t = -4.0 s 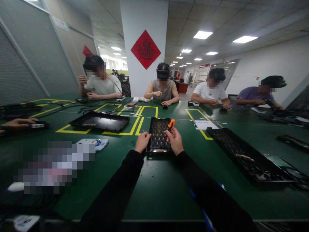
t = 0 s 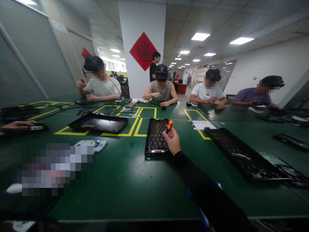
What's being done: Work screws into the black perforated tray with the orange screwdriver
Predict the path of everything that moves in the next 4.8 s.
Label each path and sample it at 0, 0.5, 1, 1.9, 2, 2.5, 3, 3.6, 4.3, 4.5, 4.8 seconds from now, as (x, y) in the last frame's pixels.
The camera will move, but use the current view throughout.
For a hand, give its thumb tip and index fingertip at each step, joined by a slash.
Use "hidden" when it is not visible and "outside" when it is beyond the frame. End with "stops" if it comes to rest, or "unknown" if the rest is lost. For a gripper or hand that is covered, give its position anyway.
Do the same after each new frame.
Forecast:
right hand: (165, 133)/(167, 126) (167, 133)/(168, 127) (165, 134)/(166, 127) (167, 133)/(167, 128) (166, 134)/(166, 128) (167, 133)/(167, 128) (168, 133)/(169, 128) (171, 131)/(174, 126) (170, 132)/(173, 127) (170, 132)/(173, 126) (166, 132)/(168, 128)

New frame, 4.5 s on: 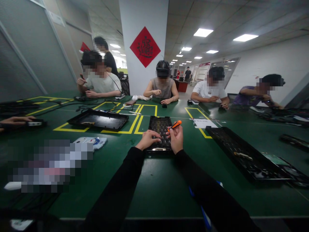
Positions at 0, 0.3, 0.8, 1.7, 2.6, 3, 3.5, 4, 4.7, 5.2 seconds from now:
left hand: (161, 140)/(161, 138) (161, 141)/(160, 139) (161, 141)/(160, 139) (151, 131)/(147, 137) stops
right hand: (172, 130)/(175, 125) (168, 131)/(170, 126) (167, 131)/(166, 128) (171, 130)/(172, 131) (167, 131)/(167, 127) (165, 133)/(167, 126) (168, 131)/(169, 124) (169, 130)/(168, 126) (168, 131)/(168, 125) (167, 132)/(168, 125)

